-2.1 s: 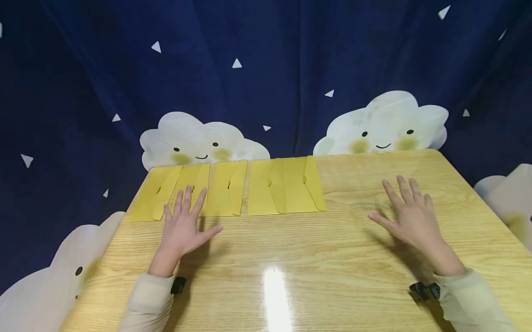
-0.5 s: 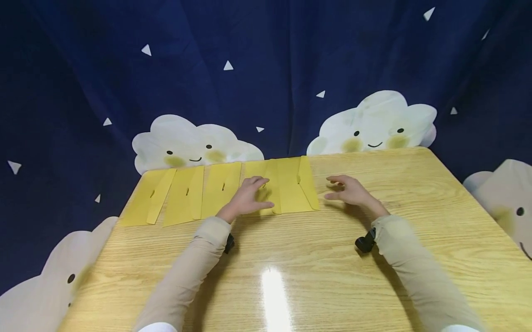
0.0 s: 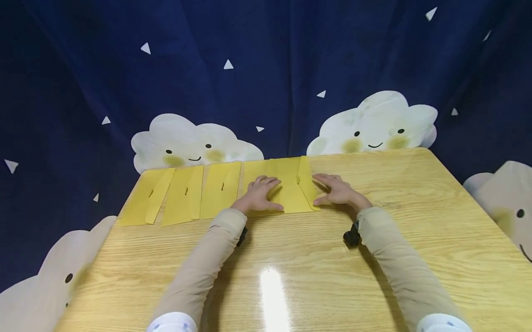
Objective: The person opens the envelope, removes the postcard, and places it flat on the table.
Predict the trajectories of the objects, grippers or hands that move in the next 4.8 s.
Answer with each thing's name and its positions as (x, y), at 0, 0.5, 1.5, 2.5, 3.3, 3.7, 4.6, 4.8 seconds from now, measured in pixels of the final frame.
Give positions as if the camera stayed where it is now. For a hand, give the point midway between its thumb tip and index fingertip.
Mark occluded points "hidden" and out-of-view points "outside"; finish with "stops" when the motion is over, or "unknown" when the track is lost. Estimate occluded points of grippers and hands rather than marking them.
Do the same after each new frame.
yellow envelope: (296, 184) (296, 185) (300, 191) (305, 201) (310, 209) (312, 215) (314, 225) (314, 228)
right hand: (315, 189) (313, 194) (319, 202) (325, 213) (329, 222) (332, 229) (333, 240) (334, 243)

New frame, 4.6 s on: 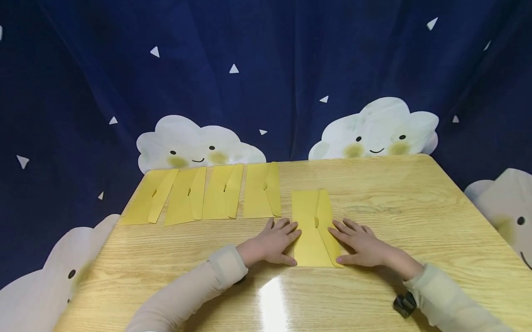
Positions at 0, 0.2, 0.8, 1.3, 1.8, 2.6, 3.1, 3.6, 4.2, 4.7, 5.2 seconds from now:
yellow envelope: (315, 227) (315, 230) (316, 236) (316, 241) stops
left hand: (302, 246) (302, 249) (302, 257) (302, 262) (304, 262) (322, 232) (323, 234) (323, 239) (319, 239) stops

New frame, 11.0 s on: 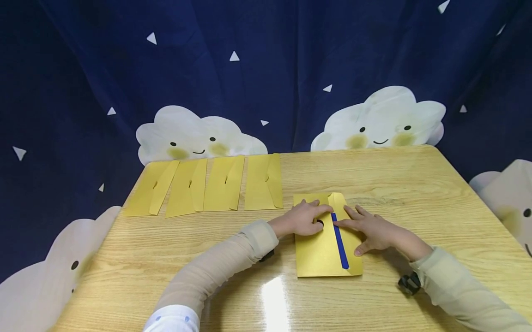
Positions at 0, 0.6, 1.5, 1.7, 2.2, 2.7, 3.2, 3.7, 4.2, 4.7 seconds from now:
blue postcard with white text: (338, 240) (340, 239) (341, 239) (341, 238) (347, 240) (352, 238) (354, 236) (353, 235) (355, 235) (359, 235)
right hand: (346, 238) (345, 239) (342, 234) (342, 234) (351, 235) (362, 233) (363, 221) (358, 221) (360, 224) (368, 224)

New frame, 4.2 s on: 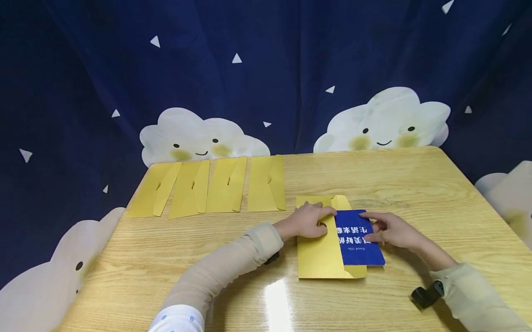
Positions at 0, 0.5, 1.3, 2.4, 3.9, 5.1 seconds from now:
blue postcard with white text: (358, 237) (362, 237) (369, 235) (383, 228) (394, 227) (414, 212)
left hand: (333, 220) (333, 220) (333, 220) (334, 223) (317, 251) unknown
right hand: (364, 225) (372, 226) (382, 223) (394, 217) (408, 216) (425, 201)

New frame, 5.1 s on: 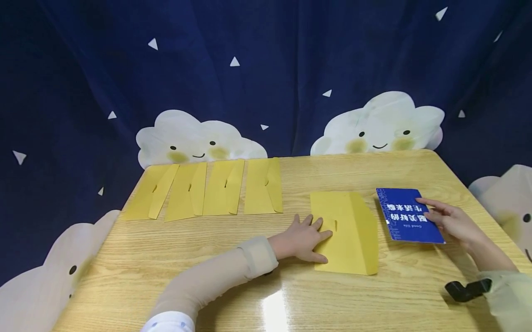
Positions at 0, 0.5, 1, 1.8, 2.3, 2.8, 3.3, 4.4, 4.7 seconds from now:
yellow envelope: hidden hidden (353, 220) (358, 215) (359, 215) (366, 206) (373, 199) (386, 183) (388, 181)
blue postcard with white text: (409, 215) (413, 207) (415, 205) (420, 203) (420, 202) (424, 194) (428, 188) (430, 179) (432, 178)

